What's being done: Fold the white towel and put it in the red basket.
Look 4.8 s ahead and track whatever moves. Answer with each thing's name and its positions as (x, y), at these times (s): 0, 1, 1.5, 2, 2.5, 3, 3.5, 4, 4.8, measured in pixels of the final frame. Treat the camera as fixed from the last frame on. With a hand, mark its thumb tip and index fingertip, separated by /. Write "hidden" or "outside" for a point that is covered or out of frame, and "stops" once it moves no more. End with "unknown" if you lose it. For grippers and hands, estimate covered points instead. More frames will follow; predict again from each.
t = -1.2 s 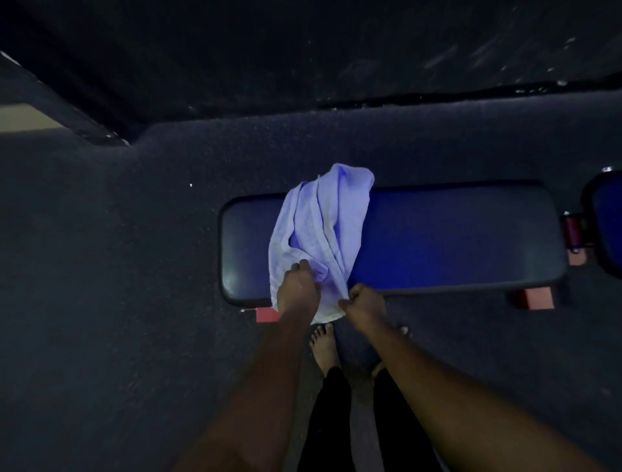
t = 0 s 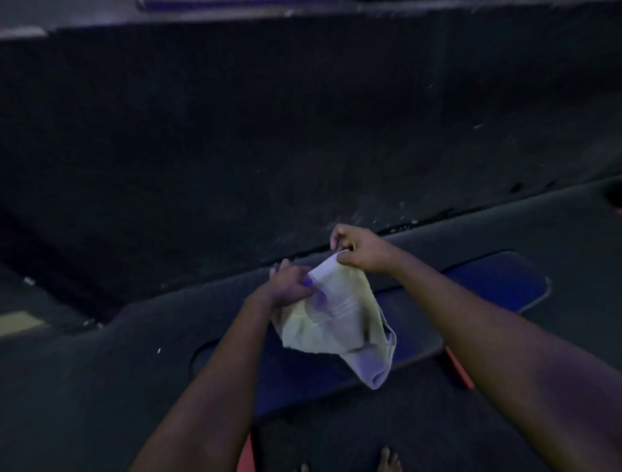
white towel: (338, 314) (364, 207) (334, 264) (360, 218) (343, 265) (320, 322) (316, 360) (312, 365) outside
left hand: (317, 292)/(314, 283) (259, 129)/(261, 132) (368, 127)/(352, 154) (349, 168)/(365, 127) (325, 182)/(323, 181) (317, 323)/(313, 326) (294, 309)/(290, 301) (299, 336)/(288, 337) unknown
right hand: (342, 259)/(336, 253) (560, 111)/(561, 108) (376, 144)/(380, 141) (402, 131)/(388, 122) (420, 182)/(406, 179) (390, 311)/(384, 310) (354, 306)/(351, 298) (339, 330)/(341, 325) outside

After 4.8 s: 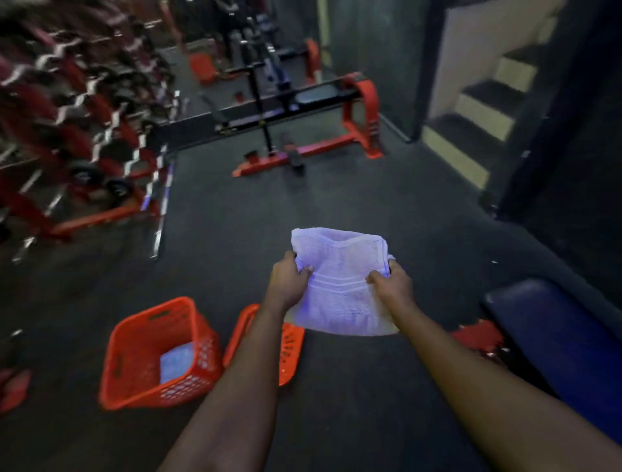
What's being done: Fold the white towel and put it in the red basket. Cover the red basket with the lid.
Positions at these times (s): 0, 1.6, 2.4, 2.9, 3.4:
white towel: (340, 282) (179, 359) (179, 359) (179, 359) hidden
red perforated basket lid: (277, 343) (277, 343) (277, 343) (235, 343) (186, 344)
left hand: (310, 269)/(300, 263) (115, 296)/(120, 295) (273, 352)/(274, 355) unknown
right hand: (373, 277)/(375, 267) (161, 296)/(155, 299) (296, 350)/(295, 357) (272, 325)/(266, 331) (202, 312)/(210, 326)

